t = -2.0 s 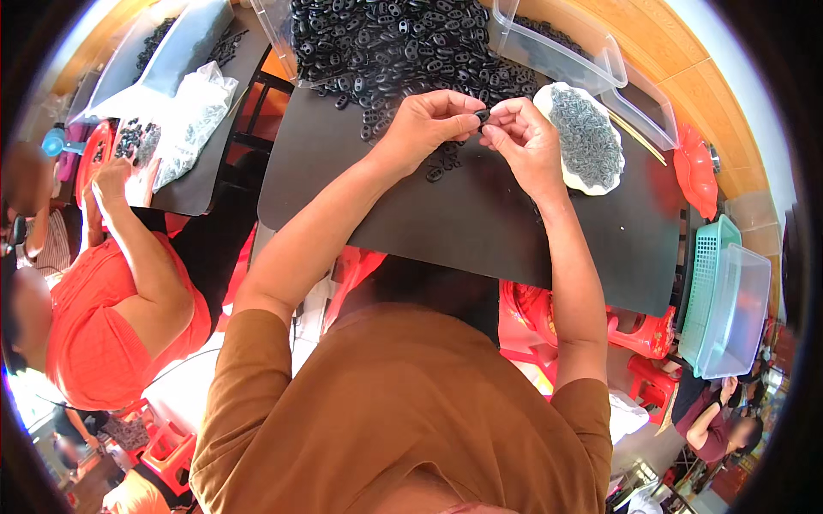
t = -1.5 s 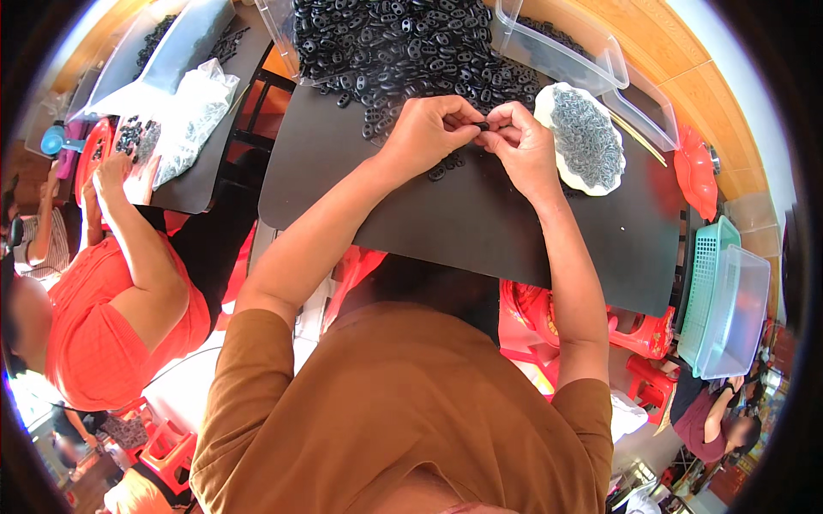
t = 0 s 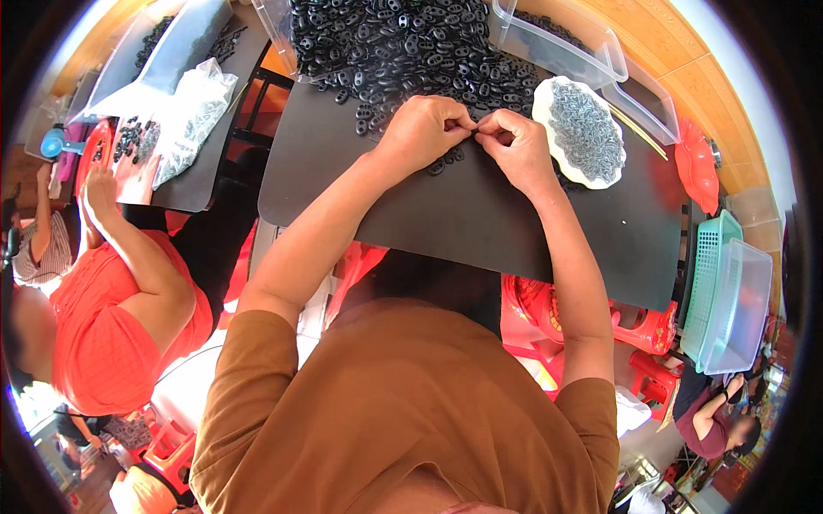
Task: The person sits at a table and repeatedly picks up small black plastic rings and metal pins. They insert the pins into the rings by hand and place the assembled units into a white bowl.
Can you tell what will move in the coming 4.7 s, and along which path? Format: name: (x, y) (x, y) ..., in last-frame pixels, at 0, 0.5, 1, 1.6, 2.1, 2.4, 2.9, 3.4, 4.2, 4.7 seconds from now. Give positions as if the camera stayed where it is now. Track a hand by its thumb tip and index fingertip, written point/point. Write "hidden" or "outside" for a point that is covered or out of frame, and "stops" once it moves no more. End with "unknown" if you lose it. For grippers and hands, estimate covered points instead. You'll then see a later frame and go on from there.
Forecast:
black plastic ring piece: (476, 130) (473, 130) (578, 21) hidden hidden hidden hidden hidden hidden hidden
left hand: (464, 131)/(467, 125) (464, 131)/(465, 124) (459, 116)/(464, 108) (451, 144)/(454, 136) (472, 117)/(474, 115) (479, 117)/(482, 111) (475, 113)/(480, 105) (470, 119)/(470, 107) (471, 107)/(474, 106) (469, 107)/(467, 95)
right hand: (479, 136)/(485, 133) (479, 137)/(485, 135) (584, 35)/(584, 22) (520, 106)/(519, 97) (563, 128)/(563, 123) (564, 126)/(565, 124) (539, 106)/(538, 102) (481, 119)/(480, 112) (489, 114)/(488, 112) (488, 112)/(488, 105)

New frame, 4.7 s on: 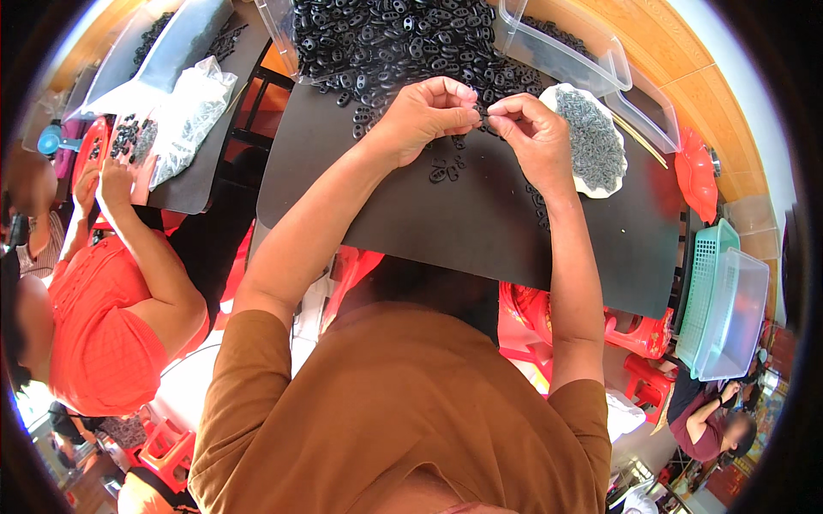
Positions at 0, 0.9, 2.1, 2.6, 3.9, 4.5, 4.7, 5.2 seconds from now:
small black plastic insert: (484, 117) (483, 118) (479, 116) (483, 118) (486, 111) (472, 126) stops
black plastic oval ring: hidden hidden hidden hidden (432, 172) (455, 112) (459, 118) (461, 124)
left hand: (473, 114)/(471, 101) (475, 121)/(473, 107) (473, 123)/(469, 106) (475, 117)/(469, 105) (432, 179)/(436, 165) (450, 118)/(451, 106) (453, 124)/(455, 110) (454, 129)/(458, 115)
right hand: (491, 119)/(491, 112) (492, 122)/(494, 116) (488, 119)/(492, 120) (491, 110)/(493, 122) (490, 112)/(490, 108) (472, 131)/(478, 124) stops

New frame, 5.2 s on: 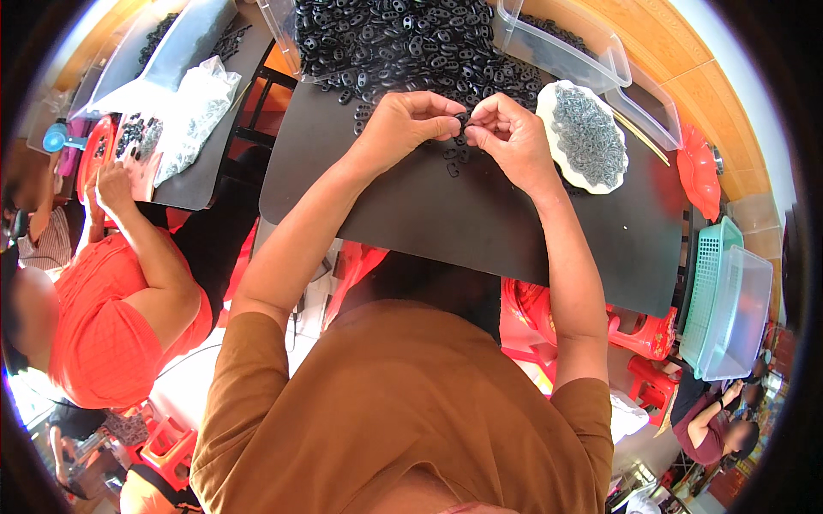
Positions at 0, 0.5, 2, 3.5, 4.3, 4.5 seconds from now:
small black plastic insert: (467, 122) (475, 133) (475, 134) (566, 13) hidden hidden
black plastic oval ring: (462, 121) (473, 133) (474, 134) (566, 13) hidden hidden
left hand: (454, 125)/(458, 113) (466, 135)/(468, 129) (467, 135)/(469, 130) (453, 119)/(459, 112) (463, 106)/(467, 97) (520, 96)/(521, 89)
right hand: (469, 132)/(475, 123) (475, 143)/(483, 129) (478, 141)/(485, 137) (569, 38)/(579, 22) (486, 126)/(486, 121) (480, 129)/(472, 117)

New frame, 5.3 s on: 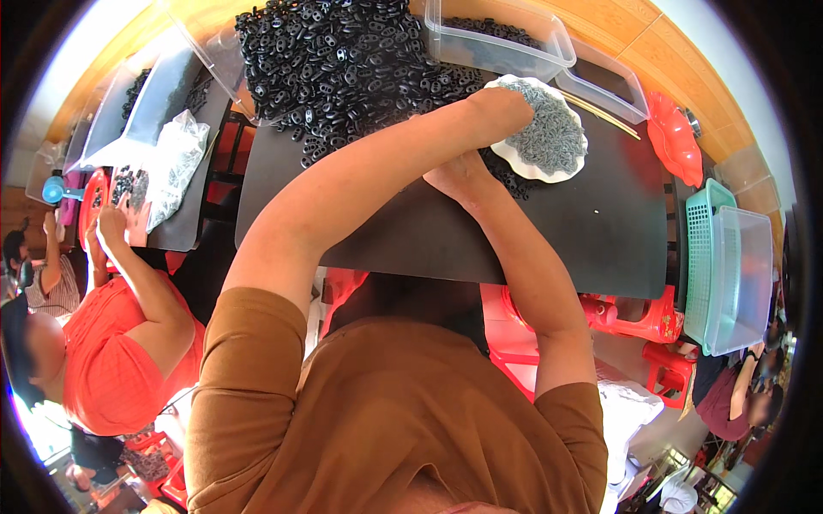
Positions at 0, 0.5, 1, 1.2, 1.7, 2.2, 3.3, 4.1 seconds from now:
left hand: (507, 123)/(510, 124) (511, 120)/(519, 118) (434, 89)/(435, 85) (418, 121)/(420, 116) (421, 137)/(422, 128) (424, 131)/(423, 122) (429, 126)/(430, 118) (428, 125)/(428, 122)
right hand: (417, 138)/(414, 131) (414, 148)/(407, 134) (427, 125)/(422, 116) (440, 120)/(435, 119) (431, 136)/(434, 133) (431, 126)/(431, 128) (443, 118)/(443, 114) (443, 112)/(439, 113)

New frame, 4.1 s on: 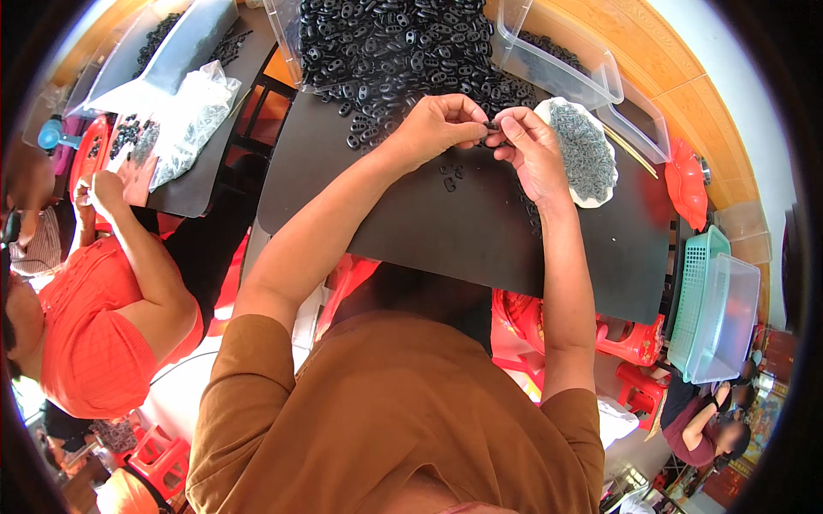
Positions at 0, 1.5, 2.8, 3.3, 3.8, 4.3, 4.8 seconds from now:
left hand: (484, 129)/(483, 125) (478, 121)/(479, 114) (482, 121)/(485, 112) (481, 121)/(486, 104) (481, 114)/(486, 104) (478, 115)/(481, 101) (482, 113)/(487, 96)
right hand: (503, 120)/(497, 120) (486, 130)/(494, 124) (486, 127)/(495, 127) (482, 129)/(490, 128) (487, 125)/(491, 124) (482, 127)/(487, 126) (489, 122)/(492, 123)

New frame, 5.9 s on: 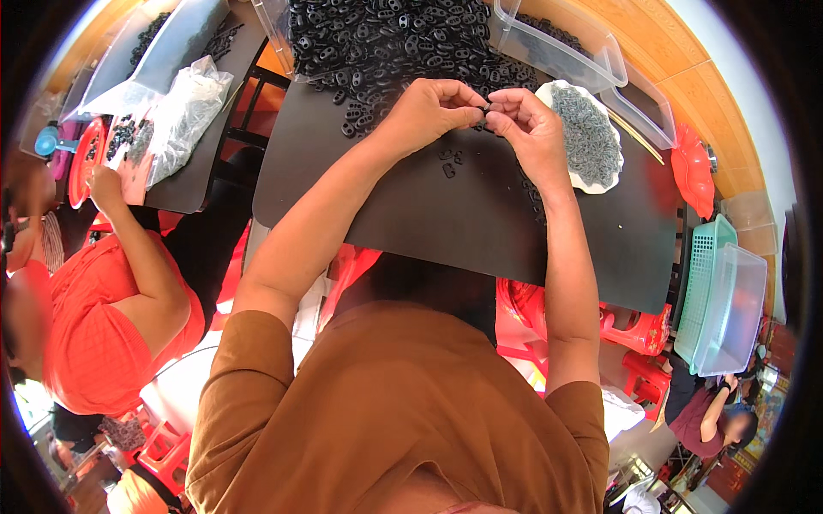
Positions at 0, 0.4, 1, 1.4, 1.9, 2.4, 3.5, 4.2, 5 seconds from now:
black plastic oval ring: hidden hidden hidden hidden hidden (464, 114) (477, 110) (475, 101) (479, 100)
left hand: (479, 115)/(480, 110) (481, 113)/(480, 106) (478, 119)/(479, 113) (480, 118)/(480, 114) (455, 81)/(458, 72) (458, 121)/(464, 108) (471, 114)/(479, 106) (467, 98)/(472, 90) (472, 101)/(474, 92)
right hand: (489, 116)/(488, 102) (493, 112)/(491, 101) (493, 111)/(496, 116) (489, 110)/(494, 119) (490, 108)/(492, 107) (498, 113)/(499, 110) (489, 111)/(488, 109) stops

